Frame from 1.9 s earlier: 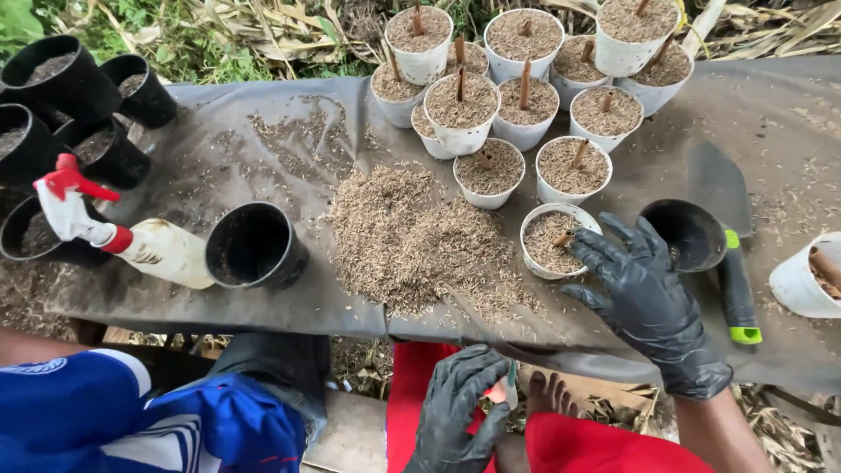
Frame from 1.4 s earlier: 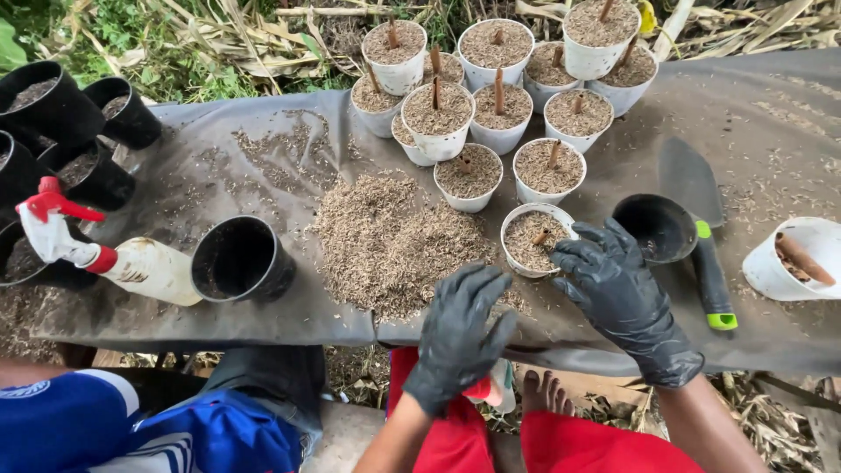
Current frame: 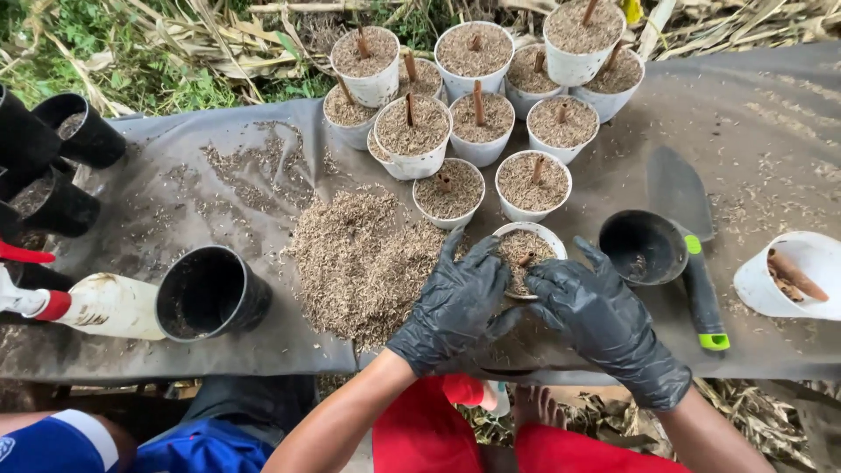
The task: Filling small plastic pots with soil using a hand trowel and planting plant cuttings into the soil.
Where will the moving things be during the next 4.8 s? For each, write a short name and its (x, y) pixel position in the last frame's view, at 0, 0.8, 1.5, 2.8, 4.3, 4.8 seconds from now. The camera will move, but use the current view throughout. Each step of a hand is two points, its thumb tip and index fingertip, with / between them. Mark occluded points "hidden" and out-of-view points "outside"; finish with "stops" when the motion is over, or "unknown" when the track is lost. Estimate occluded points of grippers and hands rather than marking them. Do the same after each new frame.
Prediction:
left hand: (524, 318)/(505, 277) (534, 330)/(517, 255) (533, 324)/(513, 255) (542, 307)/(531, 245) (520, 303)/(521, 245) (521, 302)/(521, 247)
right hand: (536, 311)/(536, 284) (541, 311)/(542, 263) (534, 300)/(536, 246) (529, 303)/(535, 255) (536, 293)/(533, 243) (533, 302)/(525, 248)

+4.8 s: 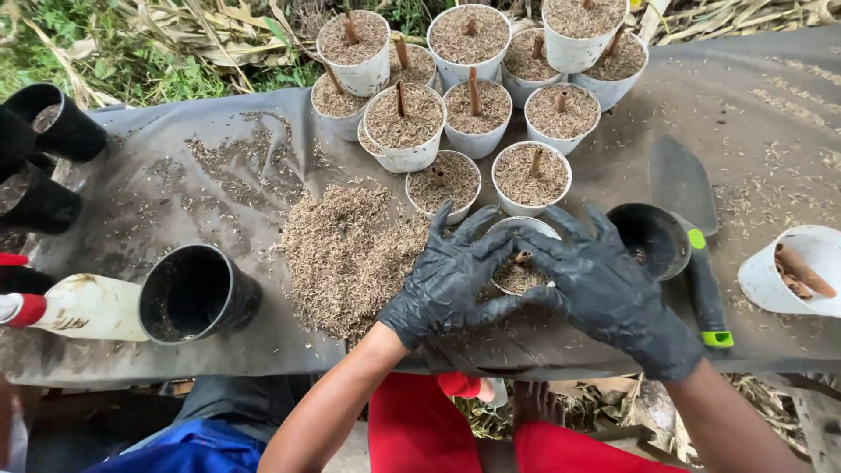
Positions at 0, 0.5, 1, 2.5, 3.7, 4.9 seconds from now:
left hand: (517, 302)/(517, 244) (513, 302)/(508, 269) (518, 298)/(511, 290) (516, 300)/(503, 254) (515, 309)/(501, 270) (518, 302)/(515, 280)
right hand: (530, 302)/(522, 245) (531, 314)/(537, 275) (523, 301)/(527, 288) (536, 306)/(540, 247) (533, 311)/(542, 279) (525, 319)/(517, 289)

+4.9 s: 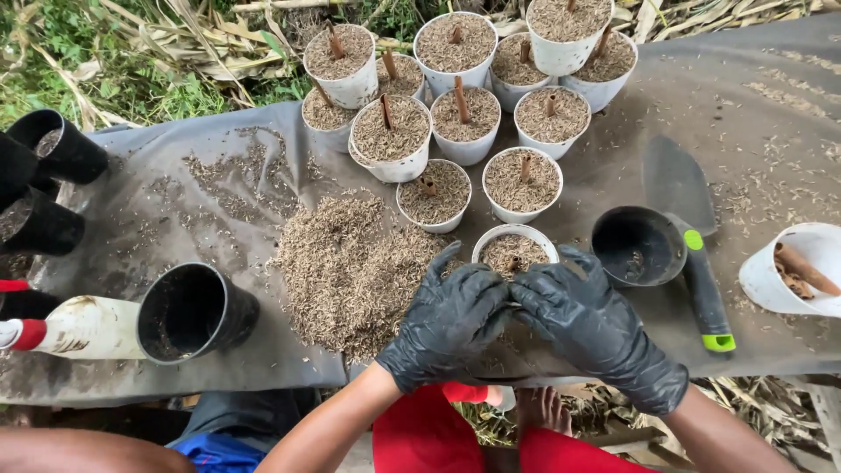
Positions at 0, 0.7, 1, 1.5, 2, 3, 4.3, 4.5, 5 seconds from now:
left hand: (511, 314)/(507, 291) (519, 316)/(504, 271) (516, 316)/(505, 265) (517, 309)/(502, 254) (515, 311)/(505, 256) (372, 318)/(341, 274) (337, 336)/(339, 275) (334, 335)/(333, 278) (338, 343)/(331, 284)
right hand: (522, 329)/(512, 299) (516, 330)/(520, 265) (521, 326)/(516, 264) (525, 325)/(523, 252) (524, 323)/(529, 262) (486, 404)/(469, 353) (368, 309)/(375, 273) (360, 322)/(350, 272) (372, 288)/(378, 276)

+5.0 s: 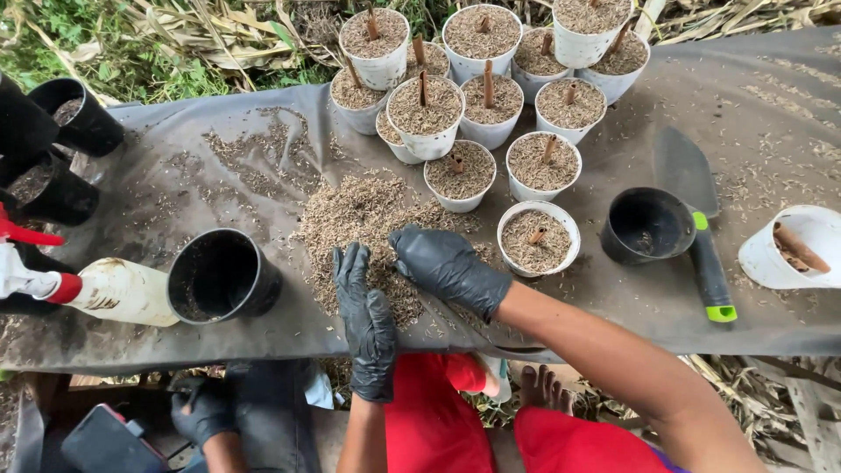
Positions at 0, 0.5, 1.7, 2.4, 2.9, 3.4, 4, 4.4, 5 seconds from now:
left hand: (378, 298)/(365, 247) (374, 295)/(363, 251) (499, 215)/(503, 173) (509, 227)/(519, 188) (526, 264)/(505, 227) (512, 235)/(533, 199) (525, 226)/(548, 204) (530, 246)/(536, 212) (511, 248)/(516, 222)
right hand: (395, 260)/(400, 250) (402, 251)/(406, 239) (528, 168)/(527, 166) (539, 178)/(536, 176) (557, 185)/(551, 199) (551, 191)/(550, 208) (584, 191)/(575, 209) (554, 199)/(555, 209) (566, 203)/(556, 211)

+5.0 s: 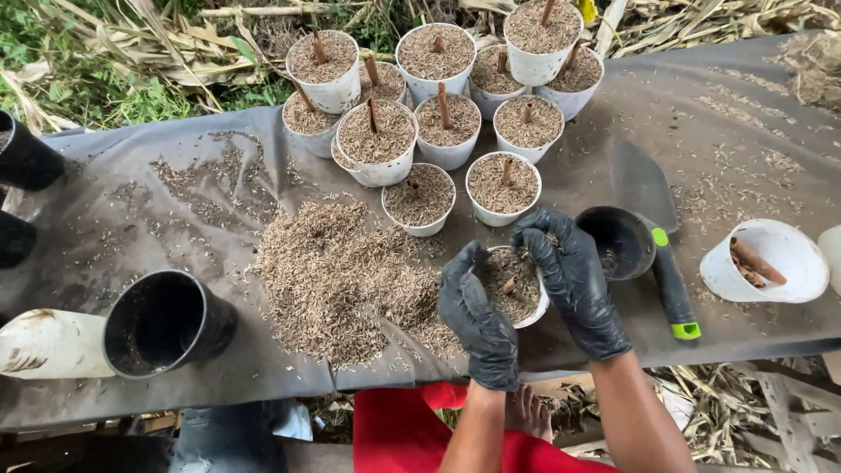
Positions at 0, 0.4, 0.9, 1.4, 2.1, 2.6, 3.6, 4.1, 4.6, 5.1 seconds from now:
left hand: (468, 276)/(474, 246) (464, 260)/(472, 224) (475, 282)/(477, 249) (478, 252)/(495, 229) (489, 250)/(493, 230) (471, 270)/(475, 242) (499, 332)/(485, 273) (317, 322)/(323, 264) (307, 285)/(312, 251) (277, 361)/(285, 303)
right hand: (520, 228)/(511, 236) (511, 227)/(505, 237) (505, 232)/(495, 235) (500, 237)/(490, 236) (485, 210)/(478, 225) (516, 223)/(498, 228) (529, 318)/(519, 275) (395, 364)/(382, 306) (343, 334)/(332, 273) (355, 290)/(379, 290)

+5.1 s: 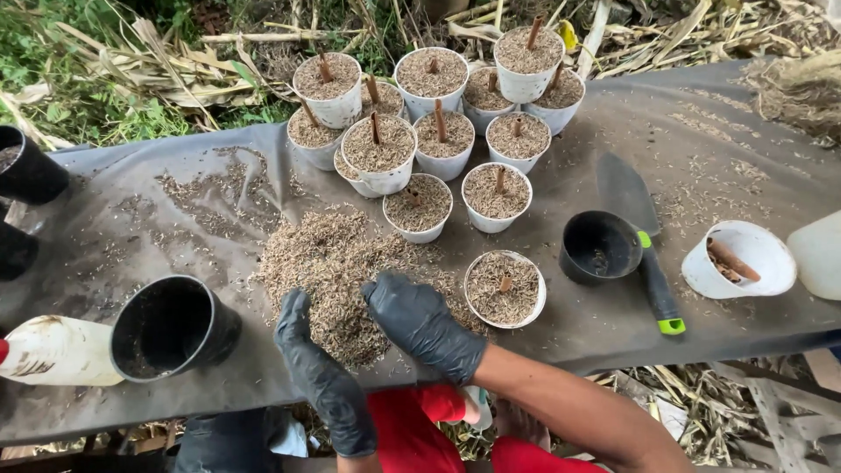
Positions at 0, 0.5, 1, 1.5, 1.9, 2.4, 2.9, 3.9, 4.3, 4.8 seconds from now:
white plastic pot with soil mix and a cutting: (505, 289) (505, 289) (505, 289) (505, 289) (505, 289) (505, 289) (510, 290) (519, 291) (525, 291) (526, 286)
left hand: (293, 356)/(298, 304) (352, 353)/(367, 301) (479, 261)/(482, 225) (467, 253)/(474, 220) (493, 300)/(497, 259) (495, 313)/(486, 261) (528, 323)/(474, 263) (542, 327)/(498, 257) (545, 327)/(497, 258) (556, 319)/(501, 250)
right hand: (361, 295)/(383, 295) (429, 237)/(433, 232) (488, 236)/(485, 217) (489, 240)/(484, 224) (504, 237)/(497, 231) (504, 232)/(496, 236) (478, 238)/(471, 243) (534, 244)/(520, 244) (545, 241)/(530, 238) (545, 237)/(532, 239)

